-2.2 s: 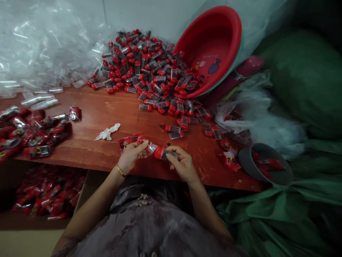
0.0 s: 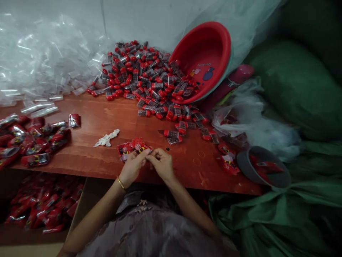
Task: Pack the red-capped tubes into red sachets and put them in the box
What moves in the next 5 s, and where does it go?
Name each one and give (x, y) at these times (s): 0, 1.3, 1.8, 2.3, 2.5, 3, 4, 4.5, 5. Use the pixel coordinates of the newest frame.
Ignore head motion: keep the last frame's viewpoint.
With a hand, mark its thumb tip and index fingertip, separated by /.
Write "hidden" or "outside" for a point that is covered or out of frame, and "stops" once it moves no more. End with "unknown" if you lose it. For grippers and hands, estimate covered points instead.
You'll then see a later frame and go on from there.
red printed sachet: (141, 147) (64, 151) stops
red-capped tube: (171, 134) (171, 134) (166, 144) (163, 148) (161, 159) (159, 160) (154, 154) (151, 160) (150, 156)
red printed sachet: hidden (146, 141) (141, 145) (140, 147) (145, 148) (147, 153) (143, 144) (140, 147) (140, 148)
left hand: (153, 151)/(153, 154) (145, 145)/(143, 137) (144, 143)/(141, 146) (143, 143)/(140, 146) (147, 145)/(146, 148) (150, 149)/(149, 151) (151, 149)/(152, 151) (157, 152)/(159, 153) (151, 151)/(154, 151)
right hand: (146, 154)/(149, 158) (150, 143)/(147, 148) (162, 146)/(160, 139) (163, 152)/(160, 148) (162, 162)/(158, 162) (160, 163)/(157, 163) (151, 156)/(149, 158) (150, 158)/(147, 159) (148, 158)/(146, 159)

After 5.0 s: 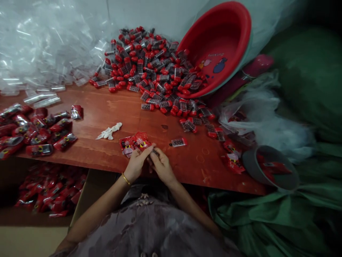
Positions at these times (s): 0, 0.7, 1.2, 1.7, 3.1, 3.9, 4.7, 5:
red printed sachet: (143, 142) (143, 139) (140, 142) hidden (61, 137) stops
red-capped tube: (179, 142) (179, 142) (179, 142) (175, 146) (178, 145) (176, 146) (170, 159) (168, 158)
red printed sachet: hidden hidden hidden (142, 141) (151, 136) (150, 140) (156, 147) (159, 148)
left hand: (153, 146)/(157, 146) (154, 141)/(155, 144) (150, 147)/(152, 150) (88, 130)/(97, 130) (152, 138)/(151, 136) (152, 138)/(148, 143) (157, 143)/(153, 149) (161, 147)/(158, 148)
right hand: (150, 152)/(148, 154) (155, 154)/(152, 155) (142, 151)/(150, 158) (174, 145)/(172, 139) (157, 139)/(155, 147) (170, 145)/(181, 142) (174, 162)/(168, 158) (171, 160)/(165, 156)

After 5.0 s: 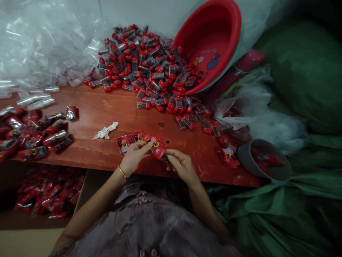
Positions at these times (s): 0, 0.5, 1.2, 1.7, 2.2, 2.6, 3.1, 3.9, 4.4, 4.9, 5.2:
red-capped tube: (164, 155) (160, 150) (153, 144) (154, 143) (153, 144) hidden hidden hidden hidden hidden hidden
red printed sachet: (155, 145) (151, 139) (147, 134) (146, 133) (142, 134) (139, 137) (56, 127) stops
red-capped tube: (181, 123) (181, 123) (181, 123) (181, 123) (181, 123) (181, 123) (167, 134) stops
red printed sachet: hidden hidden hidden hidden hidden hidden (139, 140) (139, 140) (139, 140) (141, 138) (140, 131)
left hand: (156, 143)/(154, 145) (158, 144)/(157, 147) (161, 147)/(159, 151) (153, 138)/(154, 143) (152, 135)/(154, 138) (138, 138)/(142, 139) (40, 133)/(59, 132) (137, 138)/(135, 130) (139, 140)/(139, 137) (137, 138)/(138, 134) (137, 134)/(129, 123)
right hand: (167, 156)/(161, 153) (163, 149)/(159, 147) (159, 144)/(158, 147) (156, 144)/(157, 146) (151, 148)/(151, 145) (143, 139)/(150, 138) (166, 137)/(167, 129) (167, 136)/(170, 130) (168, 136)/(169, 132) (140, 134)/(142, 137) (144, 132)/(143, 140)

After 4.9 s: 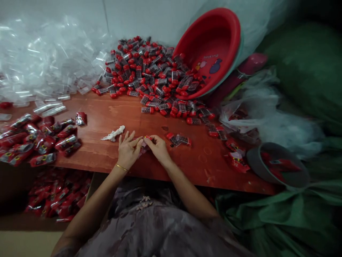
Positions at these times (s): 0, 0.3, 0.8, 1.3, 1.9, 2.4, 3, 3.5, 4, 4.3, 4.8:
red-capped tube: (173, 139) (173, 139) (173, 139) (173, 139) (173, 140) (170, 159) (165, 157) (162, 152) (160, 150) hidden hidden
red printed sachet: (146, 142) (144, 135) (154, 137) (154, 140) (153, 143) (151, 144) (152, 146) (149, 142) (151, 142) (145, 143) (49, 146)
red-capped tube: (184, 141) (184, 141) (184, 141) (184, 141) (184, 141) (184, 141) (184, 141) (184, 141) (184, 141) (184, 141) (176, 140)
left hand: (142, 141)/(143, 137) (142, 138)/(133, 127) (140, 138)/(133, 128) (155, 141)/(154, 142) (154, 143)/(152, 144) (154, 142)/(152, 146) (160, 150)/(157, 149) (158, 146)/(157, 147) (160, 149)/(160, 156) (156, 147)/(155, 152) (76, 130)/(87, 129)
right hand: (145, 138)/(146, 141) (148, 136)/(148, 144) (157, 136)/(159, 145) (157, 144)/(156, 151) (173, 140)/(175, 140) (171, 161)/(172, 159) (166, 157)/(167, 156) (159, 152)/(161, 152) (160, 152)/(160, 154) (150, 151)/(157, 156) (180, 144)/(177, 136)

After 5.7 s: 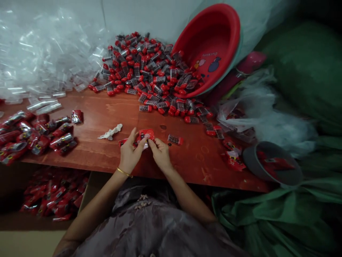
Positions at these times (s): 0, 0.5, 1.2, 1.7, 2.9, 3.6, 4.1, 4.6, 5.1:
red-capped tube: (175, 140) (175, 140) (175, 149) (172, 152) (162, 155) (171, 146) (172, 145) (174, 145) (174, 153)
red printed sachet: (146, 137) (148, 143) (149, 142) (149, 145) (149, 144) (152, 149) (155, 153) (150, 148) (152, 149)
left hand: (147, 140)/(143, 131) (150, 141)/(147, 143) (148, 141)/(145, 144) (149, 142)/(146, 147) (149, 141)/(147, 145) (152, 150)/(146, 153) (159, 159)/(156, 152) (148, 145)/(149, 147) (152, 147)/(151, 149)
right hand: (149, 140)/(146, 145) (158, 141)/(155, 139) (168, 154)/(180, 143) (178, 153)/(170, 146) (162, 157)/(161, 147) (170, 150)/(173, 140) (162, 150)/(161, 152) (174, 147)/(177, 146) (177, 155)/(178, 155)

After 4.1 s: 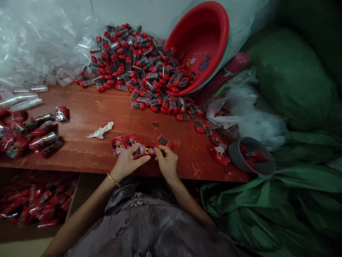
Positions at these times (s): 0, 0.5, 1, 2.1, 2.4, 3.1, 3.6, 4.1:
red-capped tube: (164, 142) (166, 143) (166, 150) (163, 152) (161, 154) (161, 156) (161, 154) (156, 151)
red printed sachet: (148, 151) (142, 146) (144, 147) (143, 148) (144, 148) (143, 148) (143, 148) (142, 146)
left hand: (151, 157)/(148, 150) (140, 143)/(141, 145) (144, 145)/(143, 148) (144, 147)/(146, 149) (144, 147)/(145, 148) (146, 147)/(145, 152) (146, 148)/(143, 155) (152, 148)/(149, 151)
right hand: (154, 148)/(153, 150) (166, 144)/(169, 143) (169, 153)/(170, 152) (164, 155)/(166, 154) (163, 156)/(164, 156) (160, 158)/(163, 157) (161, 156)/(163, 154) (155, 151)/(155, 151)

